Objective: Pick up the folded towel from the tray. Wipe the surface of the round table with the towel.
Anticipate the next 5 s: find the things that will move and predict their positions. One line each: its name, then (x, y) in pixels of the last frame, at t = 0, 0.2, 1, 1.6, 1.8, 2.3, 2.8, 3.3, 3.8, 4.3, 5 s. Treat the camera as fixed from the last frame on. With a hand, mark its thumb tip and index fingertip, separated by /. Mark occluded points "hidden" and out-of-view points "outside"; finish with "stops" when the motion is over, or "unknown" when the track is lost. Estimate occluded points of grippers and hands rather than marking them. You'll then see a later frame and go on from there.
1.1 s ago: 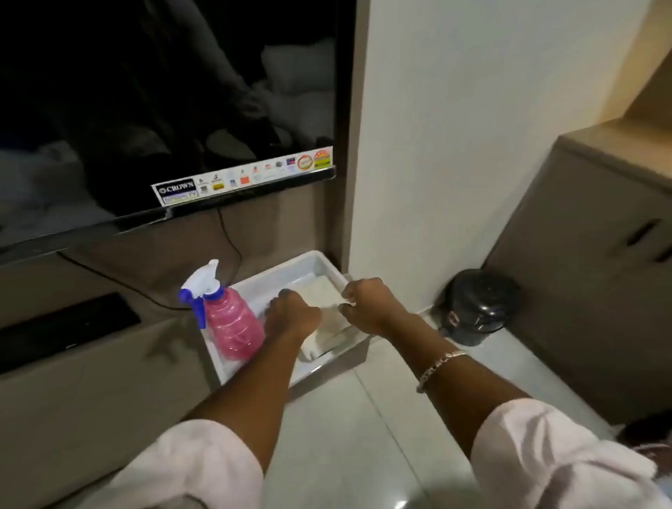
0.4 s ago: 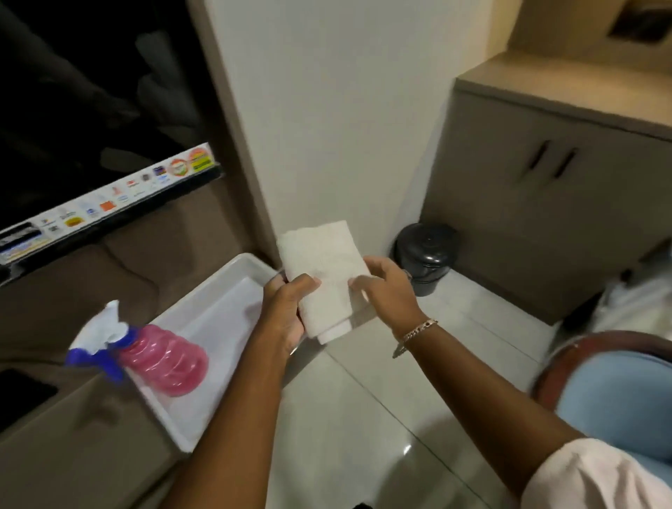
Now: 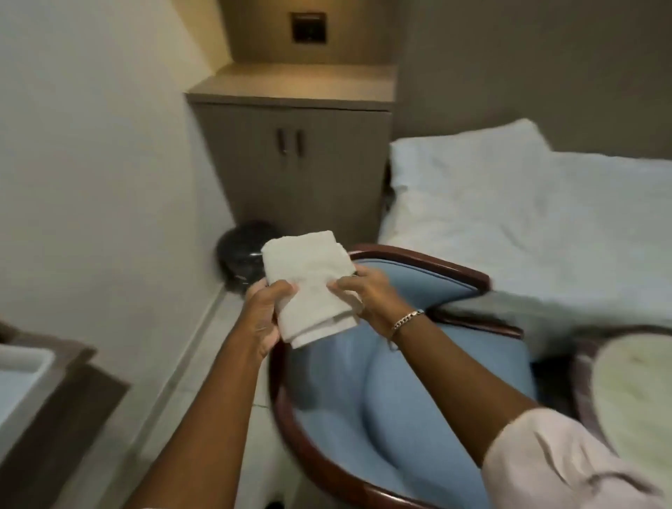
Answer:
folded white towel: (312, 285) (437, 304) (626, 380) (580, 360) (583, 349) (581, 346) (579, 375) (589, 419) (630, 463) outside outside
left hand: (297, 292)/(298, 274) (425, 311)/(424, 296) (616, 417)/(595, 388) (661, 458)/(626, 421) (662, 454)/(627, 420) (660, 453)/(625, 415) (606, 361)/(581, 340) (604, 399)/(569, 380) (620, 407)/(593, 387) (642, 416)/(623, 380) (647, 411)/(627, 374)
right hand: (329, 291)/(328, 280) (459, 308)/(460, 303) (598, 384)/(594, 359) (587, 381)/(562, 359) (574, 362)/(563, 338) (571, 351)/(560, 331) (616, 367)/(609, 346) (616, 365)/(614, 343) (671, 456)/(664, 432) outside outside

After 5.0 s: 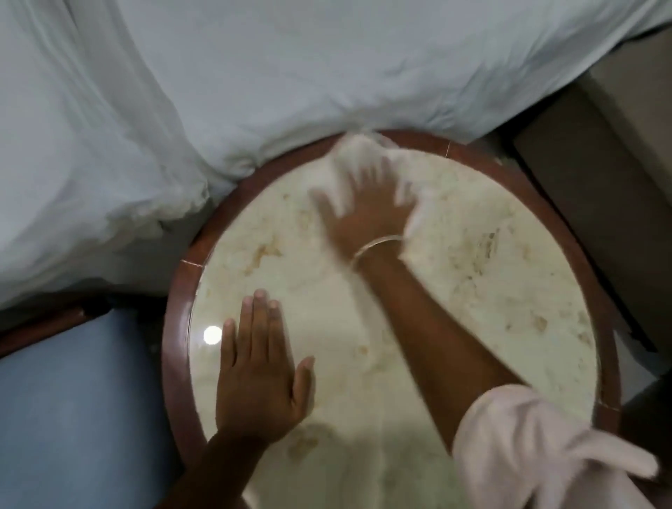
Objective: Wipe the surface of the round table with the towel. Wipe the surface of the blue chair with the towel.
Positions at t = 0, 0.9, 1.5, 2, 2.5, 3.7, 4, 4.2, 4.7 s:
folded white towel: (370, 184) (437, 415) outside outside outside outside outside outside hidden
left hand: (303, 355)/(269, 303) (254, 386)/(258, 320) outside outside outside unknown
right hand: (323, 186)/(348, 148) (392, 445)/(425, 384) outside outside outside outside outside outside unknown

